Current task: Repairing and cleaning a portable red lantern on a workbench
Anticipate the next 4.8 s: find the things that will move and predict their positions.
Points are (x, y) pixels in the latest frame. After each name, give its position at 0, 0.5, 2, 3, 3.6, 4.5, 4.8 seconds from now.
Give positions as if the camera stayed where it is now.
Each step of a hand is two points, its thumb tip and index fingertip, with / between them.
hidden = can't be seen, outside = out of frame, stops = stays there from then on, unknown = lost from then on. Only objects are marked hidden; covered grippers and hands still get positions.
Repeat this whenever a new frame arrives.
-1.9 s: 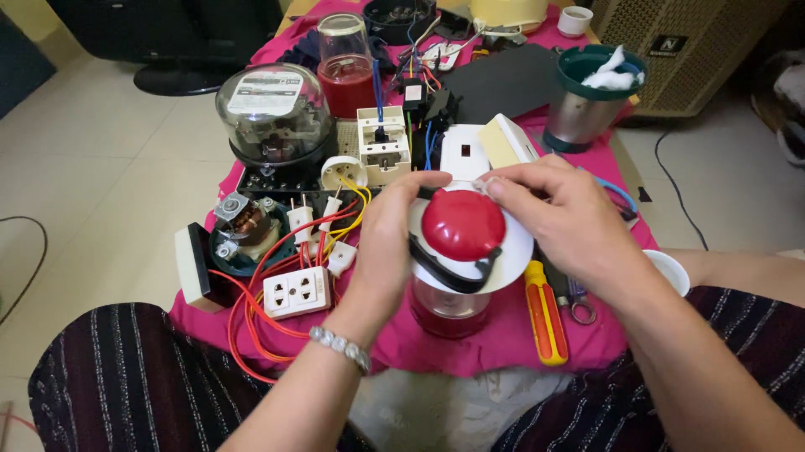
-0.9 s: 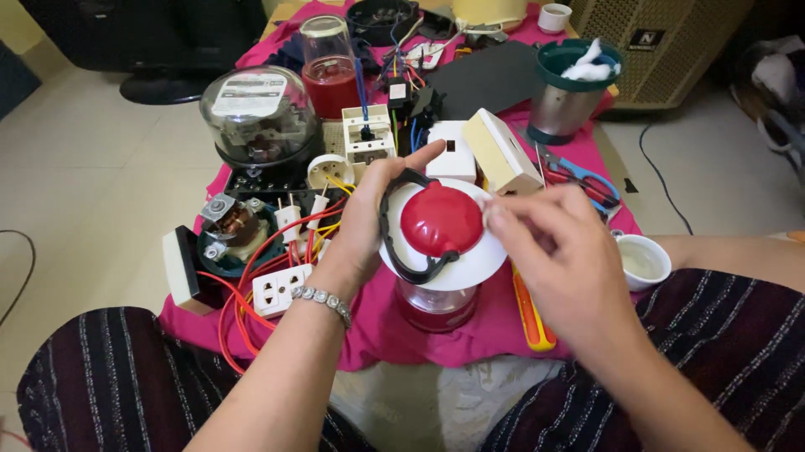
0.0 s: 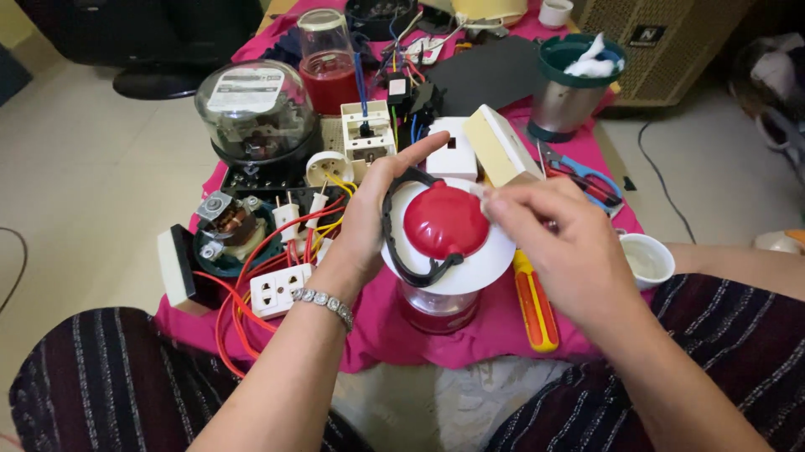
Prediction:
red portable lantern: (444, 250) (442, 247) (448, 243) (421, 269) (435, 274) (442, 273) (415, 263)
small white cleaning wad: (481, 193) (453, 178) (538, 232) (418, 272) (442, 200) (462, 200) (444, 245)
left hand: (403, 164)/(442, 126) (401, 161)/(442, 128) (477, 300)/(408, 193) (383, 213)/(408, 202) (372, 212)/(422, 228) (386, 218)/(448, 231) (357, 229)/(418, 240)
right hand: (490, 206)/(483, 198) (472, 179)/(456, 174) (556, 221)/(526, 217) (435, 279)/(424, 263) (452, 209)/(449, 189) (468, 215)/(464, 187) (459, 258)/(450, 230)

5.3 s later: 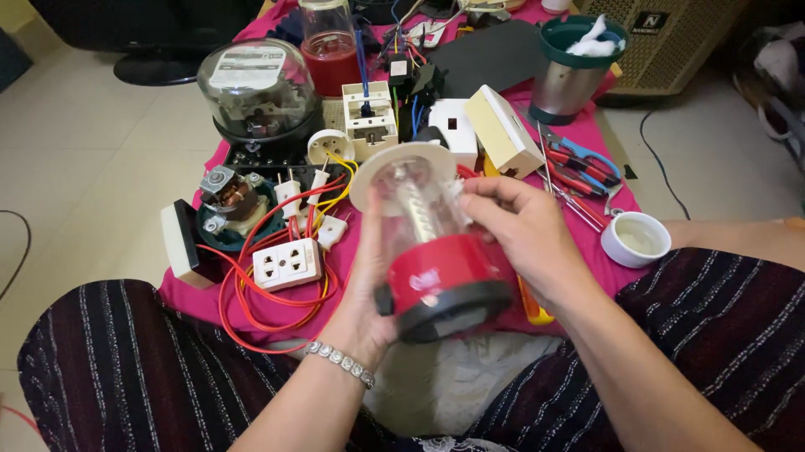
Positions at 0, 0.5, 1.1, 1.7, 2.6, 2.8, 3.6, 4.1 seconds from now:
red portable lantern: (430, 241) (445, 245) (437, 241) (419, 228) (436, 232) (424, 226) (411, 213) (432, 217)
small white cleaning wad: (457, 195) (459, 170) (446, 166) (438, 195) (447, 154) (461, 174) (437, 188) (465, 153)
left hand: (372, 184)/(409, 207) (375, 197)/(452, 219) (385, 201)/(432, 212) (363, 200)/(415, 212) (364, 202)/(435, 214) (366, 193)/(408, 202) (357, 190)/(422, 210) (387, 199)/(432, 200)
right hand: (460, 204)/(458, 189) (475, 185)/(464, 170) (469, 180)/(455, 162) (456, 205)/(446, 187) (465, 163)/(456, 147) (466, 189)/(455, 178) (453, 196)/(439, 179) (475, 171)/(465, 154)

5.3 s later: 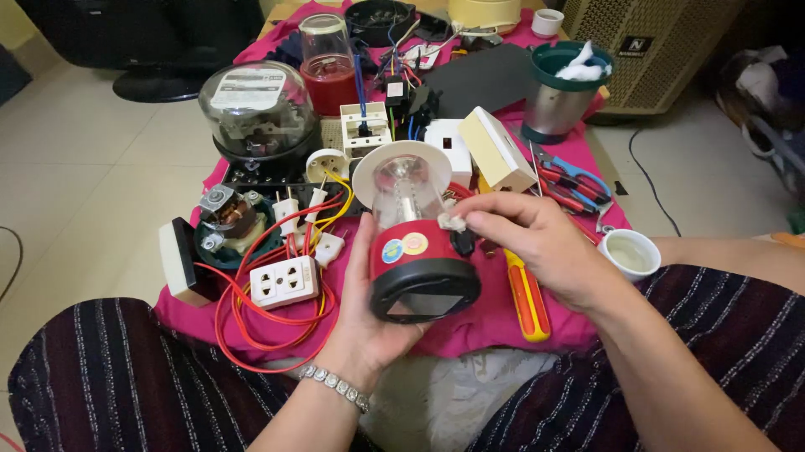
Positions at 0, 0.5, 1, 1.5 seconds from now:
red portable lantern: (414, 231) (438, 248) (428, 237) (414, 223)
small white cleaning wad: (450, 222) (458, 242) (467, 231) (470, 228)
left hand: (368, 217)/(431, 230) (396, 226)/(451, 247) (387, 219)/(439, 238) (364, 214)/(428, 229)
right hand: (475, 220)/(454, 215) (476, 236)/(452, 243) (487, 232)/(463, 226) (481, 235)/(459, 216)

